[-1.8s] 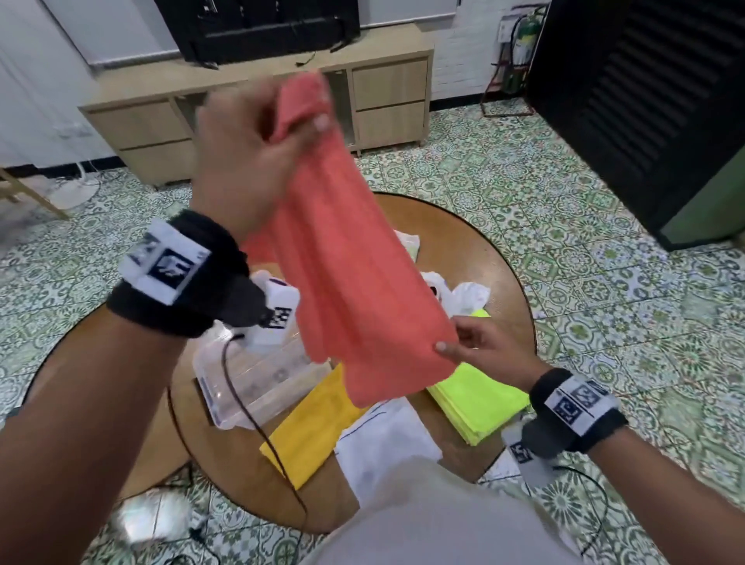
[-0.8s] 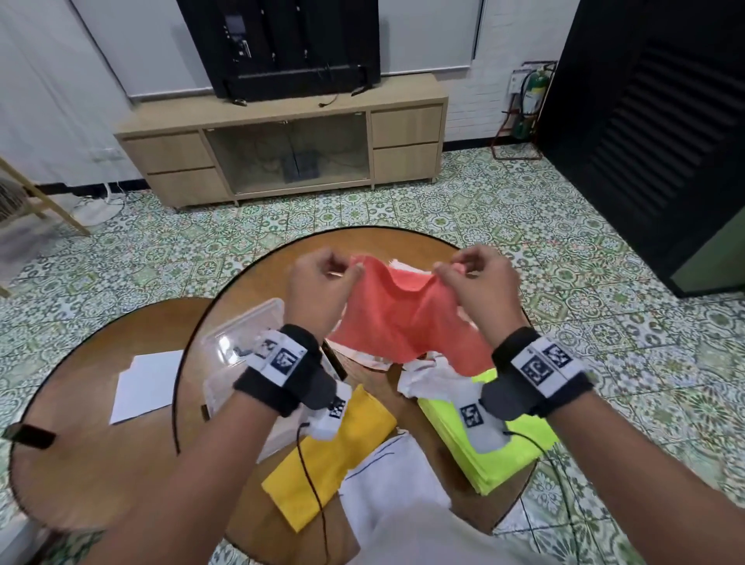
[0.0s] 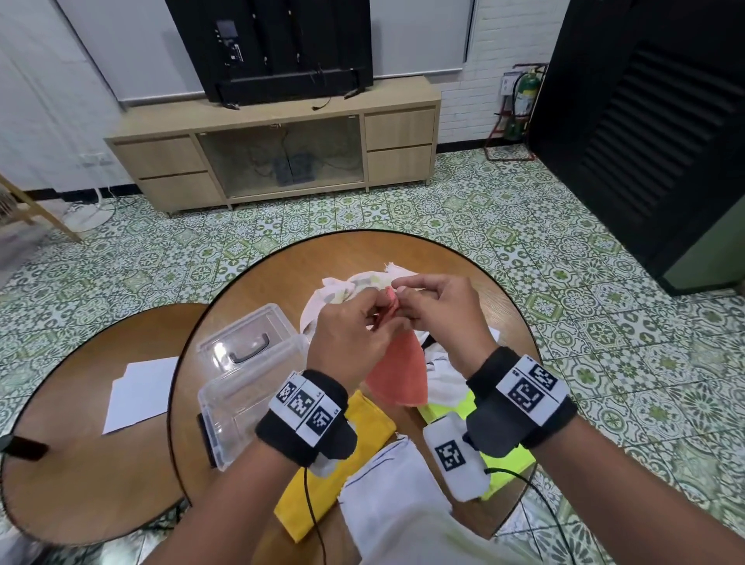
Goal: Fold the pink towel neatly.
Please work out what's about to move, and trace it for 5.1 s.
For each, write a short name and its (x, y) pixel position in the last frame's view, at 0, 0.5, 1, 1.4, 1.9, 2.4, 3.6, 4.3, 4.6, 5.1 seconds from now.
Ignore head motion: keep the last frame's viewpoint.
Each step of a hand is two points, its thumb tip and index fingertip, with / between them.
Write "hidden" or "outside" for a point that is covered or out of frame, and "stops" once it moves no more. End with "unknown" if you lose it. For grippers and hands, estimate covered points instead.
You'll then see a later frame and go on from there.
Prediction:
pink towel: (398, 361) (377, 377) (375, 354) (381, 346) (451, 352) (464, 316) (418, 340) (396, 357) (394, 361) (391, 401)
left hand: (403, 316)/(392, 306) (374, 304)/(367, 301) (321, 313)/(317, 307) (398, 310)/(389, 305) (414, 360)/(401, 355) (376, 341)/(379, 349) (344, 282)/(341, 291) (380, 297)/(392, 306) (391, 300)/(392, 329) (393, 358)/(383, 337)
right hand: (399, 292)/(392, 288) (396, 341)/(381, 351) (462, 340)/(441, 341) (411, 323)/(407, 275) (428, 303)/(430, 287) (498, 269)/(496, 246) (475, 265)/(490, 267) (391, 316)/(387, 310) (390, 327)/(375, 315) (386, 363)/(378, 337)

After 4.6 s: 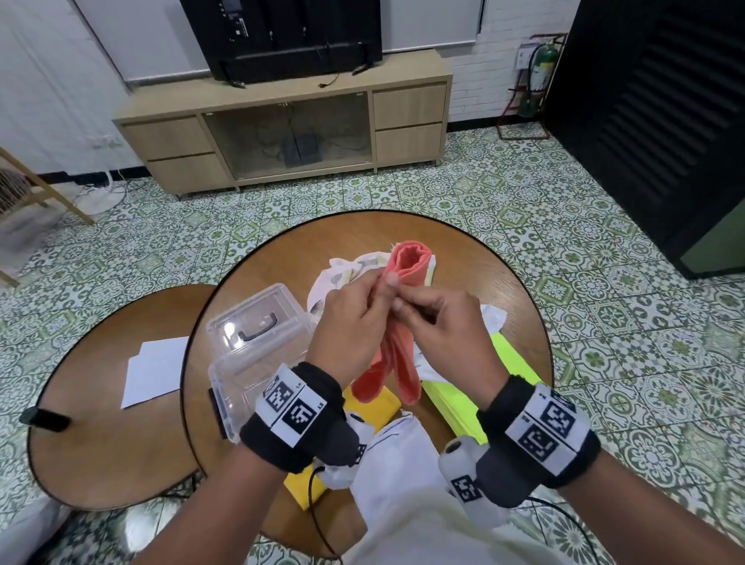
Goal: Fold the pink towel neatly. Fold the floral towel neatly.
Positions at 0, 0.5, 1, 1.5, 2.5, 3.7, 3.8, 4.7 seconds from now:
pink towel: (397, 332) (390, 374) (324, 378) (316, 427) (309, 416) (316, 417) stops
blue and yellow floral towel: hidden hidden (422, 311) (422, 311) (422, 311) (422, 311) (422, 311) (407, 288)
left hand: (396, 274)/(397, 303) (397, 329)/(387, 310) (292, 353)/(287, 340) (287, 463)/(286, 449) (319, 486)/(308, 465) (396, 355)/(398, 355) (403, 349)/(404, 348) (418, 244)/(394, 212)
right hand: (394, 301)/(379, 289) (390, 337)/(382, 311) (408, 382)/(402, 376) (377, 373)/(384, 372) (373, 394)/(382, 391) (432, 374)/(436, 353) (439, 377)/(437, 357) (436, 207)/(444, 257)

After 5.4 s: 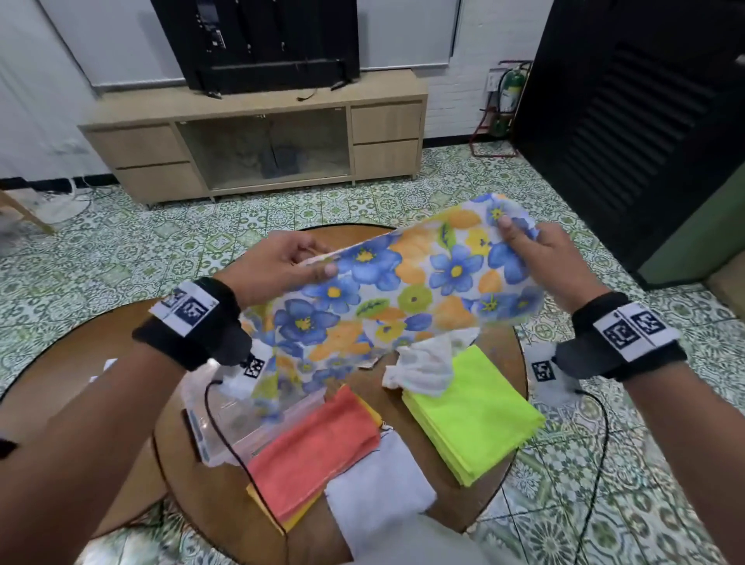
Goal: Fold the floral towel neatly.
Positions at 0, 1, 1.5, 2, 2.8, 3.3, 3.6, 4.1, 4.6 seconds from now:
blue and yellow floral towel: (390, 291) (371, 283) (315, 288) (310, 277) (297, 212) (377, 271) (349, 272) (333, 196) (378, 276)
left hand: (341, 261)/(334, 266) (217, 213)/(236, 227) (331, 193)/(296, 227) (250, 99)/(225, 146) (70, 97)/(92, 120) (362, 175)/(354, 207) (281, 130)/(296, 150) (50, 134)/(64, 135) (373, 150)/(366, 152)
right hand: (498, 217)/(523, 258) (625, 184)/(617, 187) (391, 318)/(389, 276) (386, 309)/(394, 319) (466, 185)/(466, 198) (374, 191)/(368, 178) (431, 151)/(425, 142) (572, 123)/(580, 107) (381, 170)/(383, 155)

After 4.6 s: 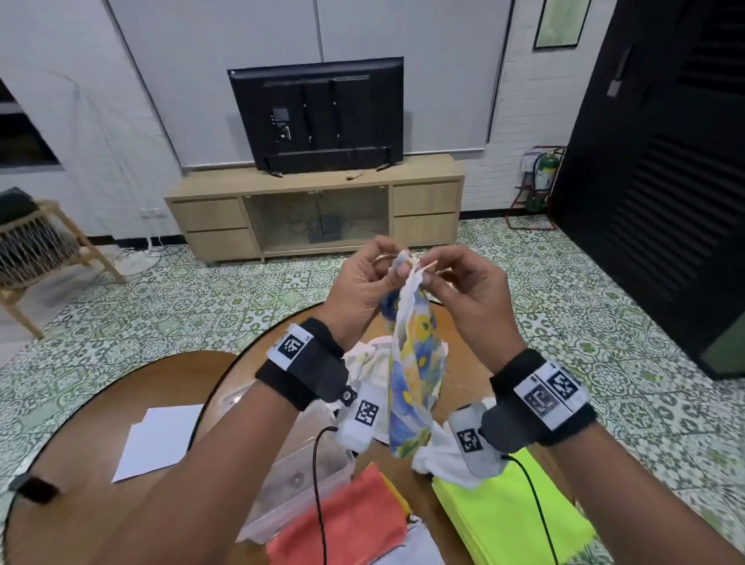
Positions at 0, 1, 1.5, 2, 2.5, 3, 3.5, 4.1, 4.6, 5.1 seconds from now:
blue and yellow floral towel: (413, 361) (382, 344) (379, 340) (386, 373) (375, 375) (411, 399) (419, 425) (453, 400) (458, 406) (445, 375)
left hand: (416, 262)/(409, 259) (395, 269)/(371, 273) (378, 272)/(358, 277) (401, 319)/(381, 315) (339, 318)/(323, 321) (418, 353)/(401, 355) (425, 366)/(406, 363) (402, 376)/(397, 372) (394, 392)/(390, 383) (346, 349)/(354, 366)
right hand: (421, 276)/(423, 265) (420, 349)/(408, 340) (406, 388)/(414, 359) (421, 358)/(404, 346) (455, 419)/(444, 405) (409, 353)/(408, 325) (409, 360)/(414, 340) (447, 335)/(445, 330) (499, 365)/(493, 346) (546, 303)/(541, 301)

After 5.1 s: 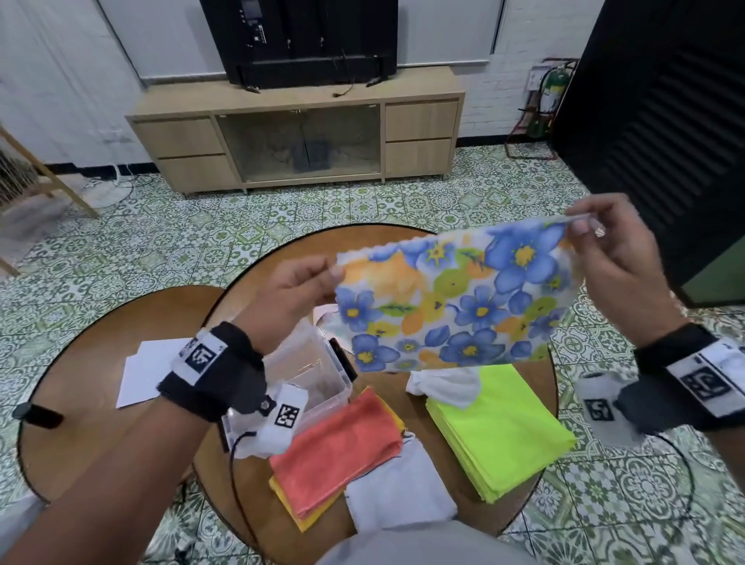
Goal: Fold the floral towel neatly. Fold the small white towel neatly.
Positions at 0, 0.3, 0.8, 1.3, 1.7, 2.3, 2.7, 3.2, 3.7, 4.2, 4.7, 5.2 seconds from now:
blue and yellow floral towel: (454, 297) (404, 318) (432, 360) (454, 357) (478, 321) (500, 283) (501, 295) (437, 423) (345, 437) (297, 431) (316, 419) (337, 448)
small white towel: (446, 386) (446, 386) (446, 386) (446, 386) (446, 386) (446, 386) (446, 386) (446, 386) (446, 386) (446, 386) (446, 386) (415, 314)
left hand: (345, 270)/(354, 289) (334, 238)/(350, 258) (332, 297)/(375, 326) (369, 327)/(381, 332) (363, 278)/(374, 266) (325, 277)/(338, 277) (314, 299)/(359, 240) (405, 400)/(415, 398) (318, 450)/(318, 448) (293, 477)/(286, 473) (320, 469)/(322, 455) (393, 404)/(390, 403)
right hand: (573, 216)/(569, 213) (459, 348)/(448, 327) (469, 316)/(467, 295) (489, 320)/(480, 286) (515, 265)/(511, 227) (534, 248)/(548, 195) (518, 252)/(535, 244) (475, 307)/(460, 335) (408, 409)/(412, 397) (377, 402)/(383, 407) (363, 442)/(357, 435) (439, 364)/(444, 373)

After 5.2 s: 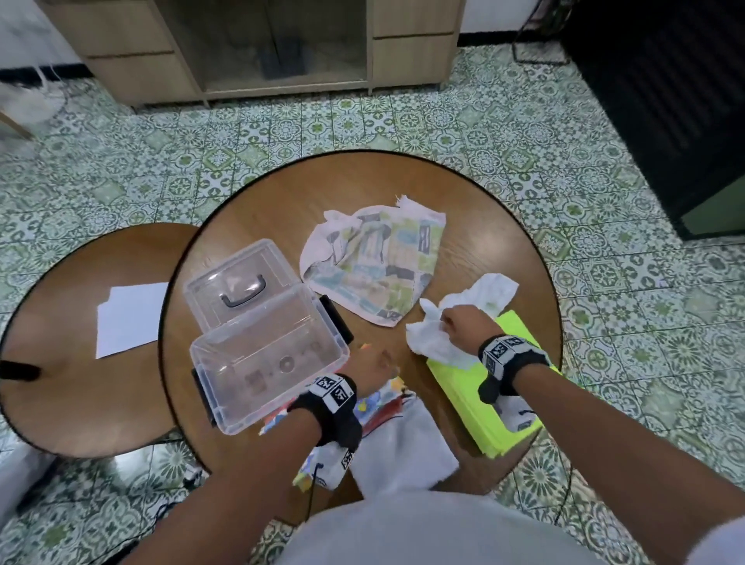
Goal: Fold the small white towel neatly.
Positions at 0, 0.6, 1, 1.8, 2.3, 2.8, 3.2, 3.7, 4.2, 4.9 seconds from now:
small white towel: (454, 323) (463, 264) (409, 258) (381, 293) (387, 298) (395, 344) (401, 350) (421, 310) (451, 268) (459, 265)
left hand: (395, 369)/(392, 367) (479, 147)/(470, 153) (332, 29)/(325, 96) (166, 189)/(159, 196) (248, 223)/(245, 232) (389, 269)/(388, 265) (401, 284)/(396, 256) (389, 295)/(380, 278) (416, 279)/(407, 261) (405, 269)/(406, 268)
right hand: (445, 323)/(450, 332) (495, 175)/(490, 187) (478, 260)/(479, 277) (547, 262)/(552, 243) (519, 224)/(528, 206) (403, 275)/(394, 261) (401, 282)/(396, 270) (471, 208)/(474, 193) (472, 172)/(477, 162) (524, 155)/(532, 140)

